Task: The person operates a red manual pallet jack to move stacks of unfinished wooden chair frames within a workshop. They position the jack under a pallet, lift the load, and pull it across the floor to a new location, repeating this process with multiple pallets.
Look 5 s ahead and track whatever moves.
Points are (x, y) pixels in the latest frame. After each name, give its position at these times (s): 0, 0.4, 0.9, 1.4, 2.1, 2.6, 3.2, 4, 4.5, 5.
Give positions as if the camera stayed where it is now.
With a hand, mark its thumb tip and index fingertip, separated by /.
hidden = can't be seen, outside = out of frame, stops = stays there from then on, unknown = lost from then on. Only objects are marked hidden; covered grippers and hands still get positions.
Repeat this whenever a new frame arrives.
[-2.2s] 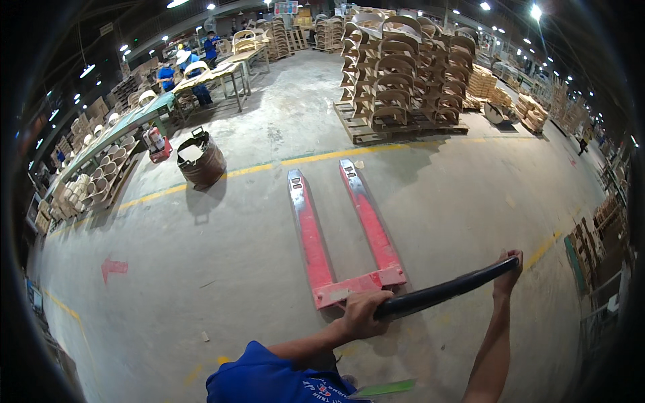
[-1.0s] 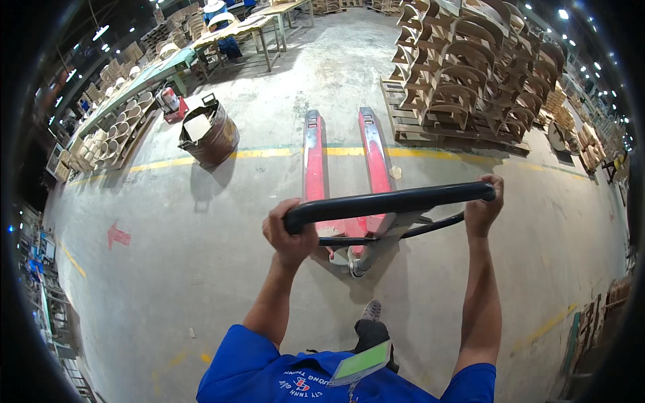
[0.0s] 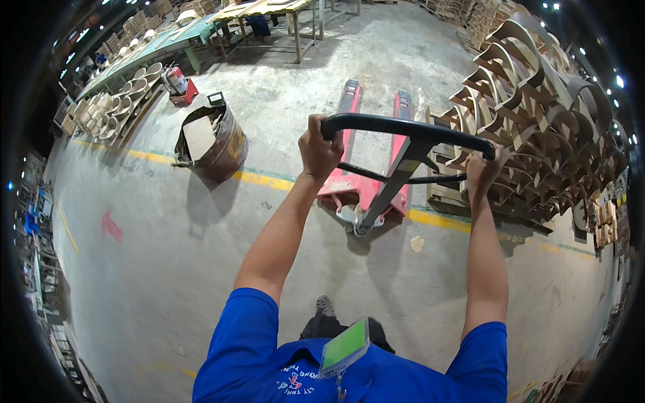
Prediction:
red manual pallet jack: (365, 189) (363, 102) (367, 46) (373, 21) (391, 4) outside outside outside outside outside
left hand: (336, 124)/(328, 120) (343, 49)/(335, 46) (349, 14)/(344, 12) (361, 1)/outside outside outside outside outside outside outside
right hand: (482, 146)/(485, 143) (449, 68)/(451, 67) (427, 31)/(429, 30) (424, 19)/(426, 17) (421, 4)/(423, 1) outside outside outside outside outside

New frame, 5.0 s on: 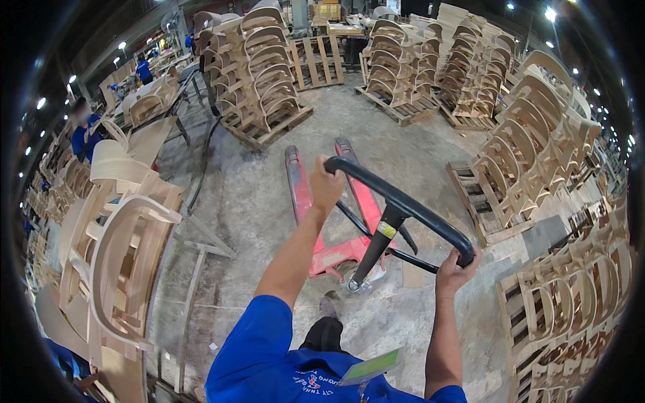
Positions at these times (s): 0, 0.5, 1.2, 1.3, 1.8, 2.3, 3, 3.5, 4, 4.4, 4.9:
red manual pallet jack: (345, 252) (393, 183) (420, 131) (415, 127) (396, 97) (379, 79) (350, 74) (348, 76) (350, 82) (341, 94) (350, 91)
left hand: (337, 167)/(331, 159) (409, 127)/(404, 121) (419, 101)/(415, 97) (414, 98)/(410, 93) (417, 92)/(412, 86) (366, 85)/(362, 82) (306, 65)/(304, 65) (358, 107)/(356, 107) (363, 96)/(360, 95) (394, 128)/(392, 126) (374, 106)/(372, 104)
right hand: (457, 248)/(466, 244) (499, 184)/(505, 183) (474, 108)/(477, 106) (464, 102)/(466, 100) (423, 64)/(419, 65) (371, 62)/(370, 57) (355, 57)/(355, 55) (391, 99)/(391, 97) (381, 90)/(379, 88) (405, 133)/(398, 130) (388, 101)/(384, 98)

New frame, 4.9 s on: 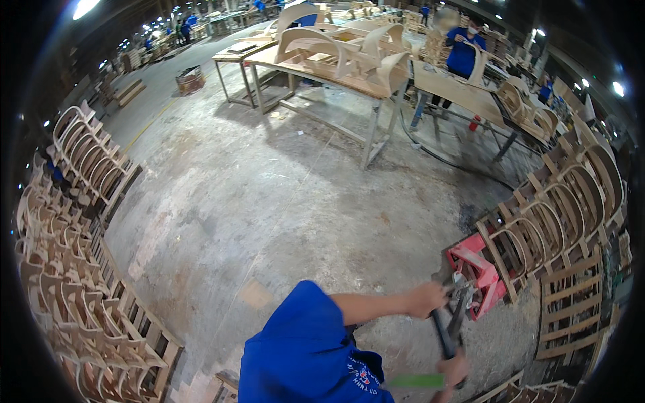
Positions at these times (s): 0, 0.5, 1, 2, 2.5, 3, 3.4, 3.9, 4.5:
red manual pallet jack: (474, 279) (463, 278) (488, 279) (504, 307) (496, 301) (502, 309) (500, 304) stops
left hand: (432, 310)/(435, 306) (451, 310)/(455, 302) (375, 339)/(383, 336) (440, 312)/(440, 308) (369, 346)/(374, 338) (408, 328)/(409, 322) (411, 330)/(414, 319) (369, 350)/(373, 338) (404, 329)/(406, 322)
right hand: (443, 356)/(453, 351) (466, 342)/(477, 335) (385, 376)/(394, 373) (454, 357)/(460, 356) (382, 375)/(386, 374) (426, 367)/(430, 366) (425, 365)/(433, 363) (381, 377)/(387, 375) (421, 367)/(427, 365)

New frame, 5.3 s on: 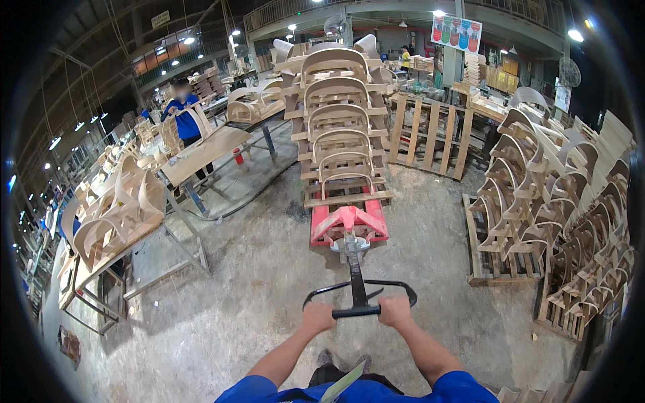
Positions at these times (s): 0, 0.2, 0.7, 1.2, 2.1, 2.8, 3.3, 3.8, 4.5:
red manual pallet jack: (349, 226) (351, 231) (328, 256) (306, 300) outside outside outside outside outside
left hand: (332, 317)/(329, 314) (338, 339)/(333, 336) (317, 354)/(315, 350) (285, 389)/(284, 383) outside (176, 399)/(168, 399) (156, 383)/(149, 383) outside/(178, 400) outside
right hand: (381, 311)/(382, 307) (381, 337)/(382, 332) (362, 357)/(366, 349) (327, 400)/(334, 393) outside outside unknown

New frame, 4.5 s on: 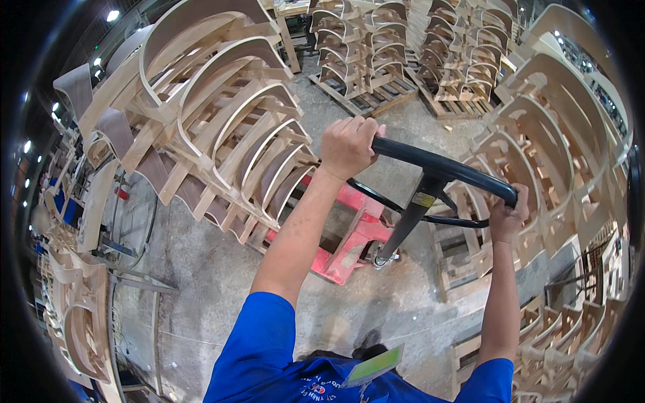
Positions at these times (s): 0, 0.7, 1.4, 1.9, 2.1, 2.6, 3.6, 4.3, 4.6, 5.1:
red manual pallet jack: (359, 238) (385, 104) (347, 72) (324, 66) (316, 56) (298, 51) (257, 53) (234, 58) (225, 64) (205, 72)
left hand: (381, 128)/(367, 132) (385, 54)/(383, 52) (340, 33)/(339, 30) (313, 21)/(312, 20) (303, 22)/(303, 21) (281, 21)/(280, 20) (240, 28)/(240, 27) (205, 43)/(204, 42) (196, 48)/(195, 47) (190, 56)/(188, 54)
right hand: (503, 189)/(507, 185) (452, 59)/(455, 56) (392, 30)/(390, 24) (357, 19)/(356, 7) (343, 17)/(341, 3) (316, 13)/(315, 6) (260, 20)/(260, 16) (222, 35)/(218, 31) (205, 42)/(201, 39) (186, 56)/(182, 54)

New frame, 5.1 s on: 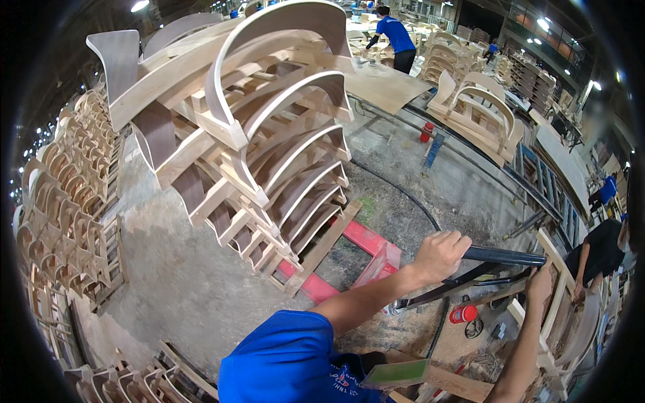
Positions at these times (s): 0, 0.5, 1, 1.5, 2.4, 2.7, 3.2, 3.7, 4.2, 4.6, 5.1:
red manual pallet jack: (381, 278) (405, 254) (424, 229) (438, 179) (392, 138) (353, 135) (300, 130) (252, 117) (210, 116) (177, 125) (150, 129)
left hand: (460, 254)/(466, 246) (451, 200)/(457, 192) (479, 208)/(480, 194) (425, 190)/(428, 180) (346, 146)/(350, 141) (313, 139)/(314, 131) (249, 133)/(248, 126) (187, 132)/(185, 125) (160, 125)/(156, 121) (149, 120)/(145, 116) (128, 122)/(123, 120)
right hand: (538, 268)/(552, 256) (520, 204)/(528, 193) (476, 146)/(480, 136) (459, 139)/(462, 134) (372, 97)/(373, 89) (333, 87)/(333, 81) (283, 85)/(282, 77) (238, 88)/(235, 80) (203, 87)/(201, 80) (183, 85)/(182, 80) (159, 91)/(159, 86)

